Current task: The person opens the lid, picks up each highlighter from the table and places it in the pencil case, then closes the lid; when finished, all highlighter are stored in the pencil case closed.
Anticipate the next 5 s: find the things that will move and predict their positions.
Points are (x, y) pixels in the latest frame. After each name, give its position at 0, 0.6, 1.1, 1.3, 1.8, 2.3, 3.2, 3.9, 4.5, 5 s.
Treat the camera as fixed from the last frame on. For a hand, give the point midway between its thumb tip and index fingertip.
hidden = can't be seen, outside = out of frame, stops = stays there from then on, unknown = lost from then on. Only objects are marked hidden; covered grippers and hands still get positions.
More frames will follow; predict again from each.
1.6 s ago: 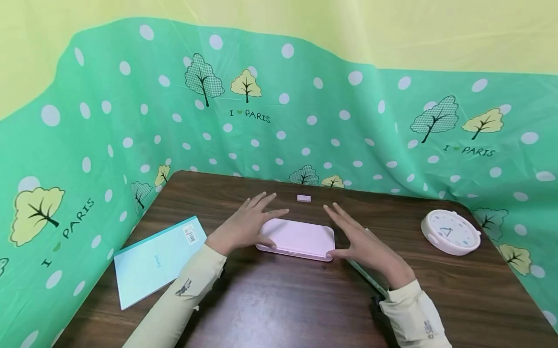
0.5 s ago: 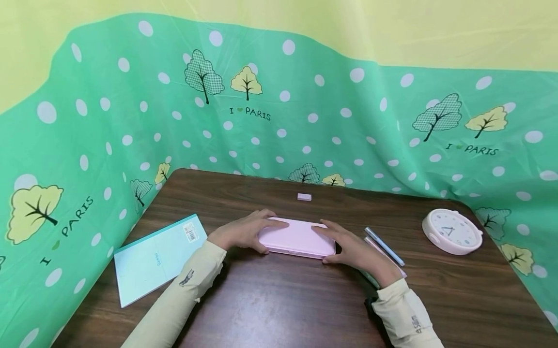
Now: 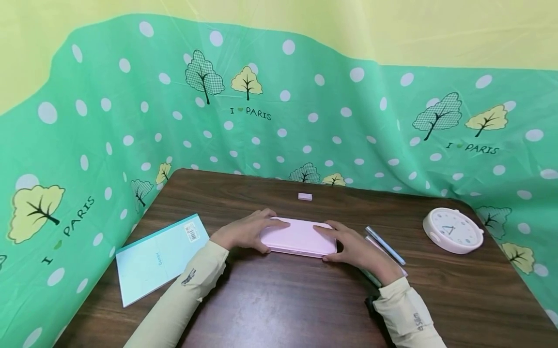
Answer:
right hand: (327, 243) (329, 245) (330, 246) (330, 245) (331, 245) (331, 245) (332, 244) (334, 237) (337, 230) (339, 227)

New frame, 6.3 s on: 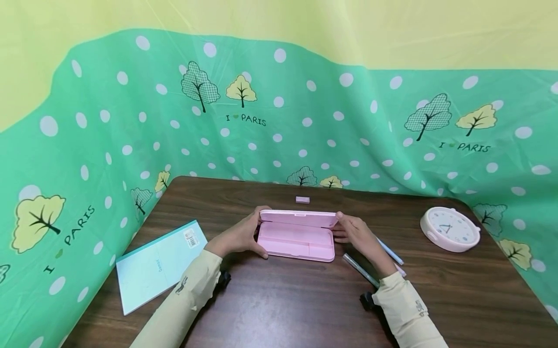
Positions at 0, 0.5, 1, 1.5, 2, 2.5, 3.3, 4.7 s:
left hand: (279, 233) (275, 223) stops
right hand: (341, 218) (343, 214) (345, 214) (344, 215) (344, 216) (350, 213) (409, 247) (408, 254)

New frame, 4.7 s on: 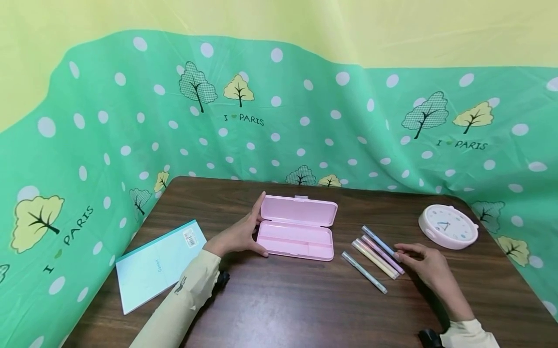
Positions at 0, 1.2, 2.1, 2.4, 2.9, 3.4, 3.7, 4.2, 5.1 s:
blue highlighter: (381, 244) (383, 242) (383, 241) (381, 240) (376, 240) (364, 237) (354, 236) (337, 235) (296, 229)
right hand: (406, 252) (408, 252) (408, 249) (407, 249) (401, 247) (389, 244) (379, 241) (358, 238) (319, 231)

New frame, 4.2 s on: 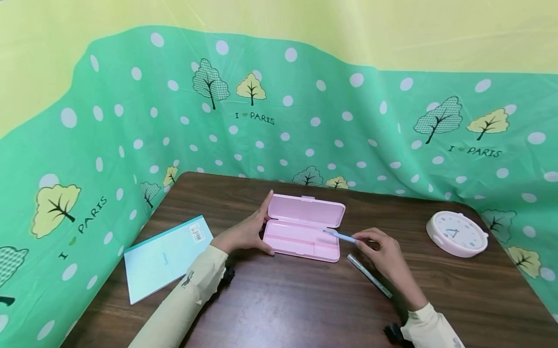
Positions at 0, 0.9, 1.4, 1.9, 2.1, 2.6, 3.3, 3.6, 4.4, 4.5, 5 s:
blue highlighter: (344, 237) (303, 229) (293, 229) (292, 230) (292, 231) (292, 236) stops
right hand: (364, 241) (325, 232) (314, 231) (314, 232) (313, 233) (312, 231) (329, 231) (344, 234) (389, 246) (393, 248) (416, 260)

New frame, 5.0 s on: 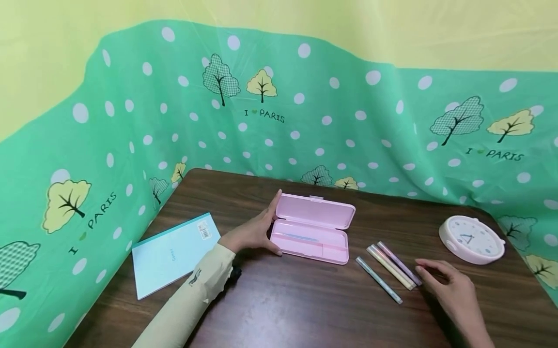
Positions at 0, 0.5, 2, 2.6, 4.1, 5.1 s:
purple highlighter: (399, 263) (399, 263) (401, 263) (399, 257) (326, 233) (300, 231)
right hand: (427, 265) (431, 275) (432, 276) (431, 271) (354, 238) (322, 234)

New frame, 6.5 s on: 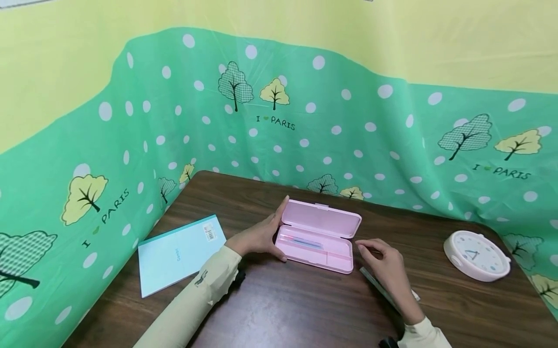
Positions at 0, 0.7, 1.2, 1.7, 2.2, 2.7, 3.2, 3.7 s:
peach-pink highlighter: (400, 279) (400, 279) (400, 279) (398, 277) (398, 277) (398, 277) (392, 274) (374, 260)
right hand: (368, 245) (414, 274) (427, 287) (425, 291) (423, 289) (426, 291) (420, 288) (399, 270)

